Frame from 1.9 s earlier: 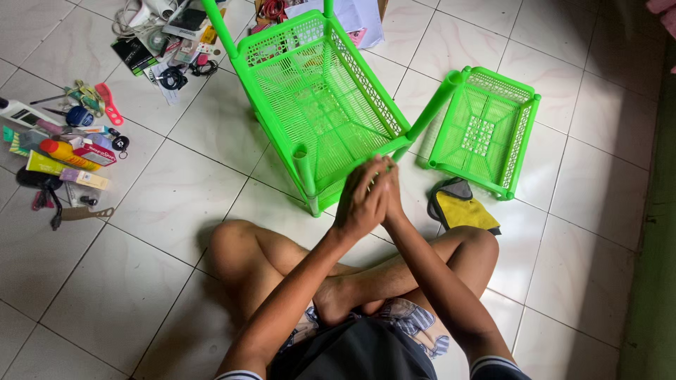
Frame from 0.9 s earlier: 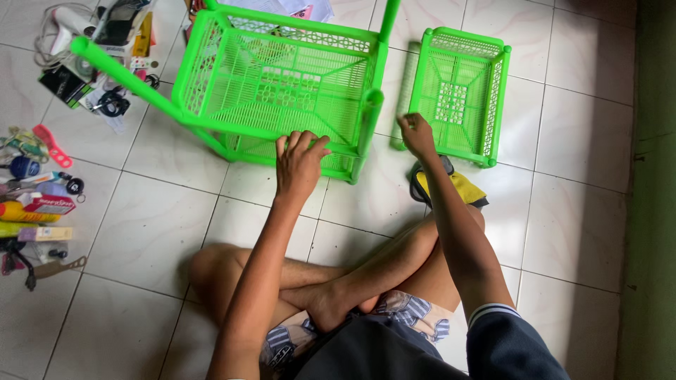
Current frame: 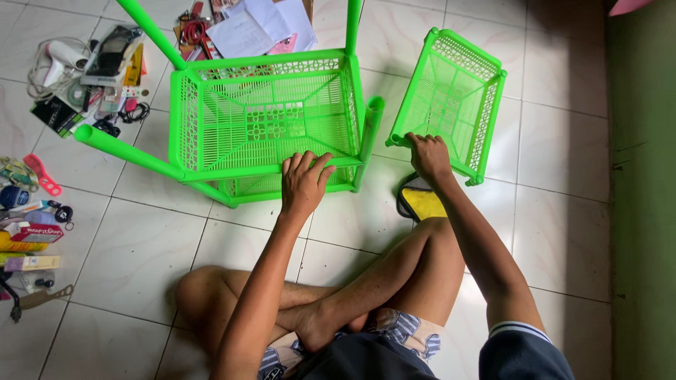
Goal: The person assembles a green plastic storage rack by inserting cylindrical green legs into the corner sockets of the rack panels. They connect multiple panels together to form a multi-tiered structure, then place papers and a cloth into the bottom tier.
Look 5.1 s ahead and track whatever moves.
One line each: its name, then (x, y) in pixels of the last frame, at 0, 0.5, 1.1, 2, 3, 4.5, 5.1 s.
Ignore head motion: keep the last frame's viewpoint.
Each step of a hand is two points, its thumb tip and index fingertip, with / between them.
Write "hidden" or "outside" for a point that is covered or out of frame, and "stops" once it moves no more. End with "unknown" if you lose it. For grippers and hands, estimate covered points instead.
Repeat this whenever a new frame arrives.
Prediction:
green plastic rack with legs: (270, 125) (257, 139) (257, 139) (283, 151) (301, 168) (304, 156) (270, 161)
green plastic basket tray: (448, 106) (534, 6) (202, 147) (326, 89) (284, 66) (277, 81) (254, 89)
left hand: (333, 167)/(330, 155) (334, 161)/(331, 148) (211, 187)/(196, 135) (146, 155)/(125, 132) (140, 182)/(136, 148) (128, 171)/(120, 149) (230, 130)/(138, 108)
right hand: (417, 146)/(408, 138) (468, 96)/(435, 67) (324, 267)/(302, 213) (441, 105)/(385, 79) (342, 107)/(337, 91) (402, 113)/(428, 94) (339, 214)/(376, 159)

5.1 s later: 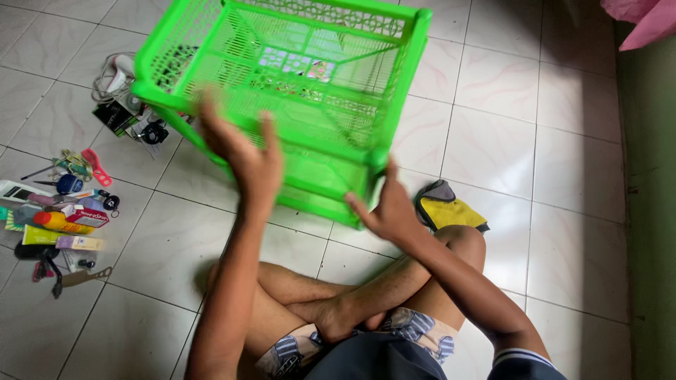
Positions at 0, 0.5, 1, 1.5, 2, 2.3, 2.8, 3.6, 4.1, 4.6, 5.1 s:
green plastic rack with legs: (296, 158) (305, 151) (260, 183) (274, 185) (280, 150) (286, 136) (286, 138) (292, 160) (259, 202) (321, 161) (333, 133)
green plastic basket tray: (290, 74) (266, 82) (218, 92) (240, 80) (253, 91) (254, 100) (254, 97) (283, 89) (263, 112) (325, 61) (361, 72)
left hand: (269, 113)/(209, 91) (326, 185)/(320, 146) (335, 128)/(332, 98) (314, 156)/(297, 155) (344, 132)/(316, 102) (384, 53)/(373, 4) (374, 69)/(360, 16) (335, 169)/(299, 153) (121, 121)/(88, 119) (285, 166)/(286, 158) (366, 185)/(367, 176)
right hand: (350, 195)/(383, 149) (388, 97)/(399, 75) (341, 134)/(343, 119) (317, 184)/(329, 164) (367, 79)/(389, 50) (359, 51)/(373, 27) (365, 46)/(374, 24) (398, 45)/(397, 23) (261, 222)/(253, 178) (392, 146)/(381, 115) (284, 134)/(317, 80)

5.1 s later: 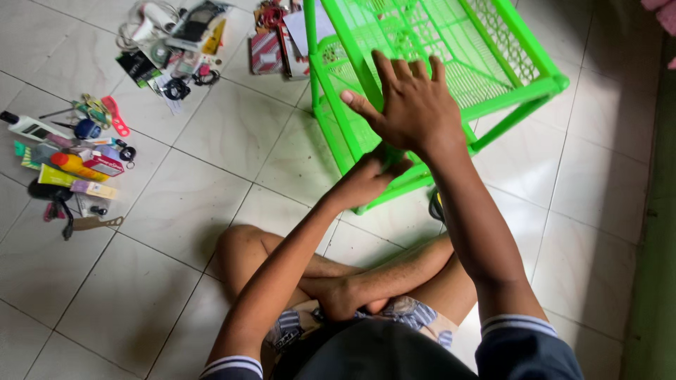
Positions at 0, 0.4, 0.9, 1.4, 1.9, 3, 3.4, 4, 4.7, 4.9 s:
green plastic rack with legs: (393, 106) (400, 95) (421, 95) (434, 84) (446, 77) (463, 61) (460, 58) (463, 76) (475, 59) (471, 58)
green plastic basket tray: (428, 47) (429, 27) (451, 19) outside (489, 1) (506, 17) outside (510, 4) (533, 14) (512, 22)
left hand: (406, 166)/(406, 158) (402, 166)/(396, 167) (371, 106)/(348, 93) (363, 72)/(355, 65) (383, 84)/(374, 81) (385, 88)/(375, 72) (373, 118)/(357, 101) (361, 119)/(344, 93) (384, 89)/(380, 80) (385, 79)/(380, 72)
right hand: (343, 99)/(381, 49) (351, 98)/(385, 80) (447, 84)/(465, 59) (387, 3)/outside (344, 3)/outside (449, 108)/(474, 91) (449, 128)/(480, 94) (476, 138)/(495, 119) (488, 107)/(489, 97) (481, 104)/(483, 93)

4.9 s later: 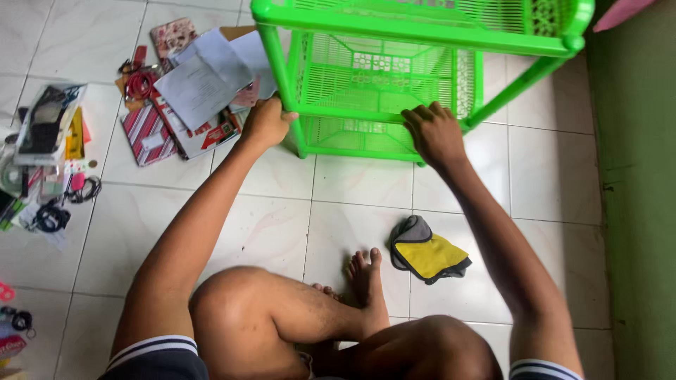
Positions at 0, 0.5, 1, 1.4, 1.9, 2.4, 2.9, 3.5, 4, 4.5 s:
green plastic rack with legs: (382, 76) (367, 48) (396, 42) (404, 73) stops
green plastic basket tray: (417, 19) (442, 15) (461, 12) (472, 11) stops
yellow and grey cloth: (428, 252) (428, 252) (428, 252) (428, 252) (428, 252) hidden hidden hidden (453, 254) (349, 171)
white handwritten paper sheet: (195, 92) (195, 92) (195, 92) (195, 92) (195, 92) (208, 81) (223, 108) (236, 154) (261, 176) (266, 181)
left hand: (296, 115)/(289, 107) (288, 107)/(274, 91) (310, 133)/(300, 114) (266, 155)/(256, 137) (244, 171)/(235, 164) (237, 157)/(232, 152) (235, 159)/(230, 153) (263, 167)/(254, 170) (265, 195)/(263, 198) (270, 201)/(269, 204)
right hand: (405, 127)/(404, 114) (423, 145)/(428, 111) (413, 151)/(425, 128) (418, 211)/(427, 198) (341, 176)/(349, 164) (271, 111)/(269, 111) (291, 113)/(295, 96) (290, 133)/(282, 116) (423, 230)/(426, 223) (359, 166)/(364, 147)

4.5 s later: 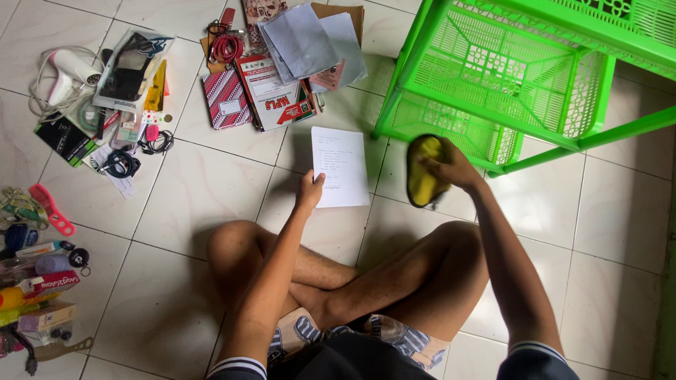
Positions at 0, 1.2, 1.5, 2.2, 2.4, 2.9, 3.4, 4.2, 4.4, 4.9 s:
yellow and grey cloth: (427, 171) (401, 168) (408, 156) (358, 133) (354, 145) (370, 165) (400, 166) (366, 151) (383, 161) (397, 163)
white handwritten paper sheet: (340, 167) (338, 167) (338, 158) (335, 166) (330, 185) (322, 164) (323, 129) (323, 174) (324, 169) (348, 154)
left hand: (324, 176)/(321, 178) (316, 166)/(309, 160) (327, 190)/(319, 169) (330, 198)/(323, 169) (332, 198)/(324, 171) (322, 184)/(321, 185) (306, 161)/(306, 154) (329, 198)/(330, 198) (312, 188)/(315, 184) (321, 157)/(319, 154)
right hand: (427, 161)/(435, 140) (434, 155)/(432, 154) (385, 164)/(387, 155) (331, 151)/(334, 139) (334, 182)/(335, 170) (335, 204)/(343, 194) (404, 176)/(398, 172) (346, 181)/(352, 172) (364, 179)/(369, 166) (369, 171)/(369, 169)

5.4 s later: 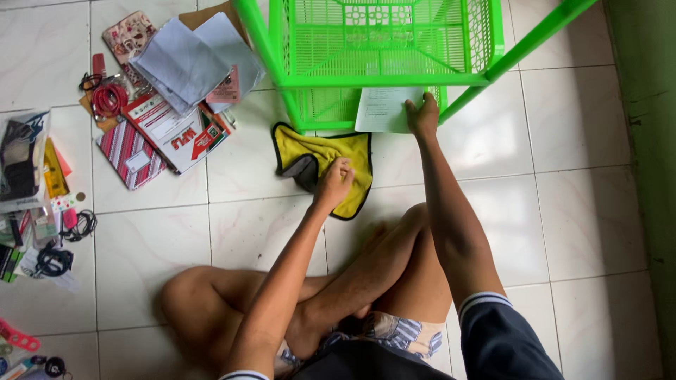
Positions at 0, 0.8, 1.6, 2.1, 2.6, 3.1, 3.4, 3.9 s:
yellow and grey cloth: (327, 167) (327, 167) (344, 178) stops
white handwritten paper sheet: (389, 110) (393, 77) (423, 87) stops
folded papers in clear plastic sleeve: (180, 65) (180, 65) (180, 65) (196, 36) (153, 77) (182, 189) (196, 216) (207, 198)
left hand: (353, 168)/(349, 160) (350, 136)/(361, 106) (299, 177)/(291, 163) (259, 144)/(252, 134) (212, 138)/(218, 135) (244, 169)/(256, 161) (239, 178)/(251, 181) (193, 177)/(206, 190)
right hand: (408, 99)/(421, 93) (370, 97)/(387, 75) (295, 154)/(297, 136) (266, 47)/(269, 29) (271, 104)/(273, 98) (248, 195)/(259, 151) (283, 183)/(278, 168) (327, 169)/(318, 170)

